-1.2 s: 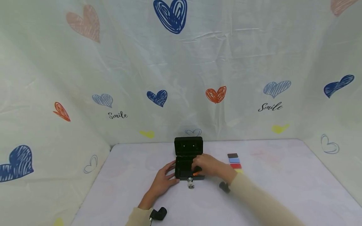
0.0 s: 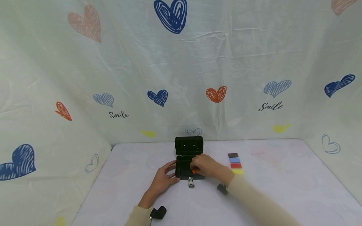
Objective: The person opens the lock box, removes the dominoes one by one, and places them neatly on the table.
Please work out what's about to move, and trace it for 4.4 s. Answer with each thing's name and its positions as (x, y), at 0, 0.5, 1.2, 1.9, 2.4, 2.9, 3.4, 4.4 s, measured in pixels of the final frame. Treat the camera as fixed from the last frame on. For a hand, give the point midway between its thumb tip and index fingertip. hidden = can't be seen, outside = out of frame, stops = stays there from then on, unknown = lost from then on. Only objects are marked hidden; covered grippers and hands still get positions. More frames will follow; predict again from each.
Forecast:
orange domino: (195, 171) (195, 166) (223, 166) (236, 172) (237, 176) (236, 176) (237, 177) hidden
right hand: (192, 174) (191, 169) (219, 168) (234, 174) (236, 177) (236, 178) (235, 179) (207, 171)

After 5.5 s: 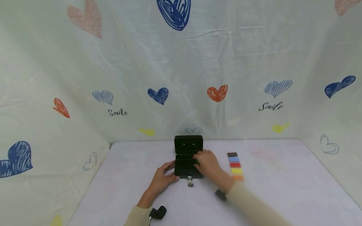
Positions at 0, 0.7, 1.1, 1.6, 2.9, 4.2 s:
green domino: hidden (194, 164) (192, 164) (190, 165) (208, 163) (236, 178)
right hand: (193, 164) (191, 166) (188, 167) (187, 167) (205, 166) (235, 183)

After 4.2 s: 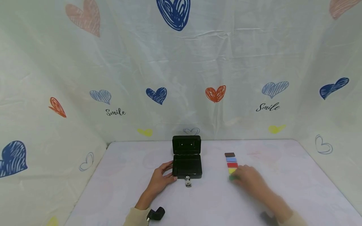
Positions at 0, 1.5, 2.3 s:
green domino: (233, 178) (236, 184) (237, 185)

